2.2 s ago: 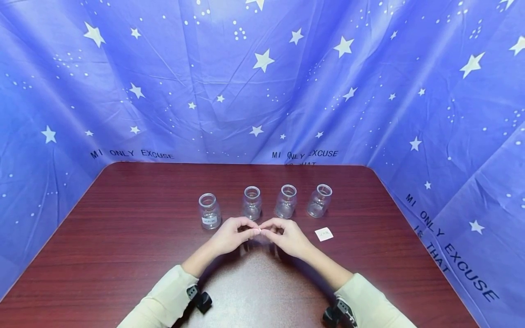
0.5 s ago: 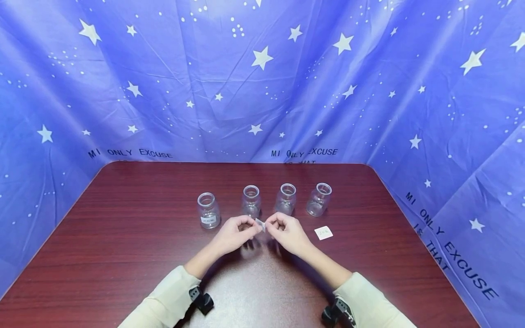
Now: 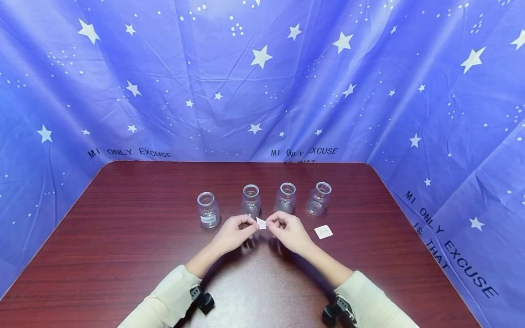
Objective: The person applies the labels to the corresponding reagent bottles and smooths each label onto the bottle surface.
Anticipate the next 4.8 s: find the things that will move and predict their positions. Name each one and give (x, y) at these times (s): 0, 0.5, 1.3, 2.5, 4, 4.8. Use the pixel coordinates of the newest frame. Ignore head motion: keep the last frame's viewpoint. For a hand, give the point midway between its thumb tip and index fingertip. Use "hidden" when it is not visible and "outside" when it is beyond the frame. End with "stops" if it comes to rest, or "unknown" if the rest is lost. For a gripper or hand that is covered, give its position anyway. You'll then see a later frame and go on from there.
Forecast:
white adhesive label: (262, 222) (269, 216) (277, 217) (268, 222) (262, 222) (260, 220)
white label backing paper: (261, 226) (262, 223) (261, 234) (260, 240) stops
left hand: (261, 229) (261, 230) (258, 240) (257, 235) (262, 225) (256, 222)
right hand: (271, 225) (282, 218) (291, 216) (280, 221) (267, 229) (271, 221)

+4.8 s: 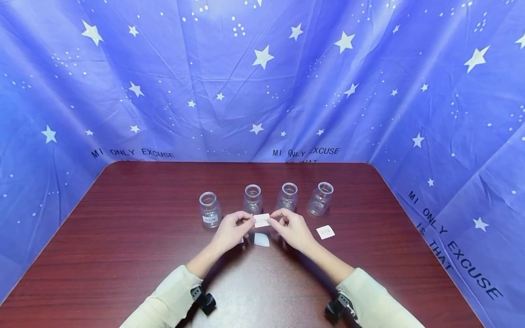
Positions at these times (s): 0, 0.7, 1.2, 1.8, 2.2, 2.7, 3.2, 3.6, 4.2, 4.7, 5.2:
white adhesive label: (262, 220) (258, 217) (256, 216) (255, 213) stops
left hand: (258, 222) (254, 220) (253, 220) (251, 217) (251, 215) (249, 215) (248, 205) stops
right hand: (273, 221) (268, 220) (266, 218) (265, 214) (264, 212) (264, 211) (261, 204) stops

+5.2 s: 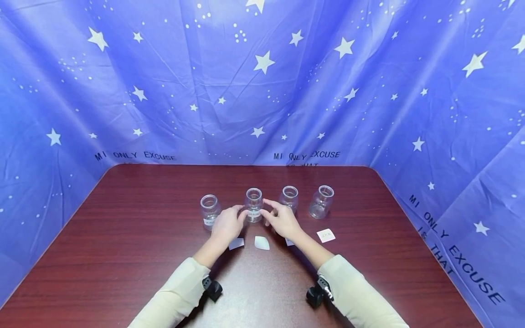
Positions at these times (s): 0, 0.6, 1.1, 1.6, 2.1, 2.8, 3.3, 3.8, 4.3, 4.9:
white adhesive label: (290, 241) (290, 241) (290, 241) (290, 241) (292, 239) (292, 238) (292, 238) (293, 237) (293, 233) (293, 230)
left hand: (248, 210) (253, 220) (273, 228) (287, 235) (289, 239) (290, 243) (290, 244) (291, 242) (289, 237) (290, 237)
right hand: (264, 206) (270, 212) (284, 221) (294, 228) (300, 235) (302, 239) (301, 240) (297, 241) (298, 238) (298, 233)

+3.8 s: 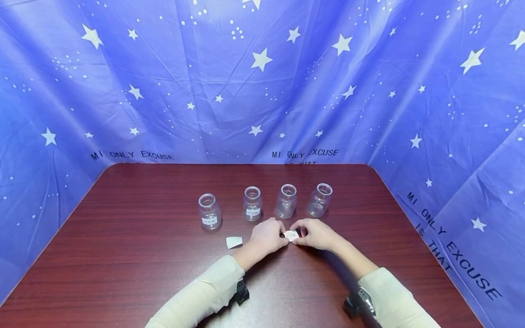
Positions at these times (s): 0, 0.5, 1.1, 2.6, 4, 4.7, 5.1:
white adhesive label: (291, 235) (292, 231) (292, 228) (289, 223) (293, 222) (304, 215) (299, 218)
left hand: (289, 240) (287, 235) (288, 236) (290, 229) (290, 231) (288, 236) (285, 243)
right hand: (296, 239) (297, 236) (296, 232) (293, 227) (304, 222) (316, 214) (310, 217)

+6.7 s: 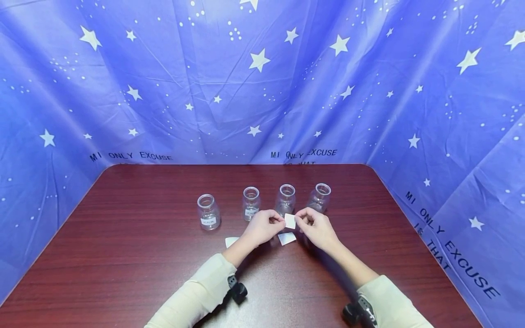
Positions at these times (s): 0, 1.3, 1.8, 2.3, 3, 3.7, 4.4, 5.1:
white adhesive label: (290, 221) (289, 216) (289, 216) (290, 215) (289, 216) (288, 213) stops
left hand: (288, 224) (286, 218) (285, 217) (287, 216) (286, 217) (284, 214) stops

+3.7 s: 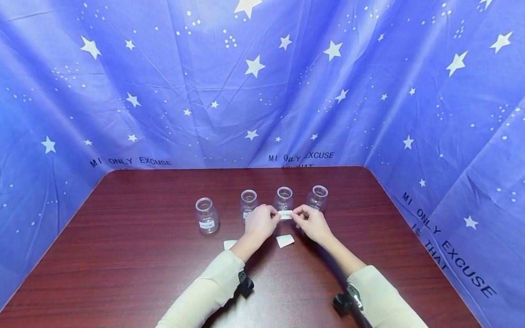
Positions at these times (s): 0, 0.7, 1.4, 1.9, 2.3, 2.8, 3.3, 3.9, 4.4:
right hand: (296, 216) (295, 215) (296, 214) (295, 208) (291, 207) (295, 205) (294, 210) (294, 207) (296, 206)

